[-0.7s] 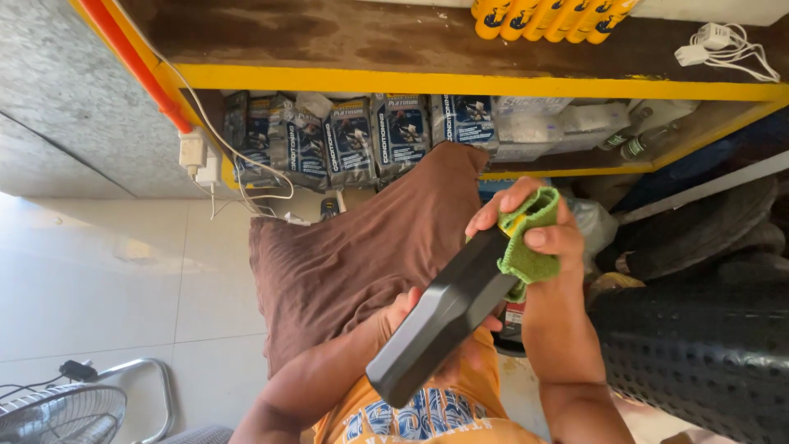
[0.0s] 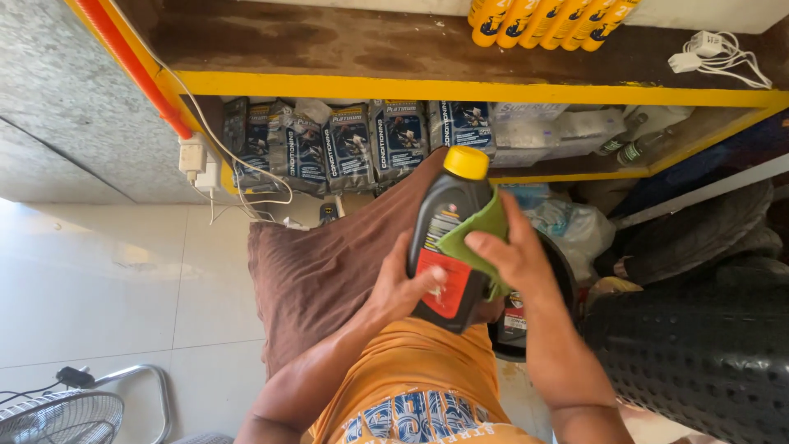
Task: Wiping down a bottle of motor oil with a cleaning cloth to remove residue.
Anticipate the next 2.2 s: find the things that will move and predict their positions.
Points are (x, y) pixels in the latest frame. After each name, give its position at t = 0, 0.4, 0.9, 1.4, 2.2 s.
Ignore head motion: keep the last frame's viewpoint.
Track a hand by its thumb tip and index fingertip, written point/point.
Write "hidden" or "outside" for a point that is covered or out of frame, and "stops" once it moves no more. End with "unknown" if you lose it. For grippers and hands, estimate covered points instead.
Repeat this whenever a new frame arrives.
black motor oil bottle with yellow cap: (451, 243) (428, 213) (442, 235) (413, 210) (386, 190)
green cleaning cloth: (478, 239) (434, 291) (473, 247) (446, 300) (424, 253)
left hand: (455, 278)/(436, 236) (411, 243)/(406, 208) (428, 261)/(427, 228) (398, 262)/(387, 216) (380, 201)/(351, 161)
right hand: (462, 242)/(470, 193) (412, 288)/(449, 230) (457, 234)/(461, 187) (456, 267)/(440, 238) (412, 258)/(422, 210)

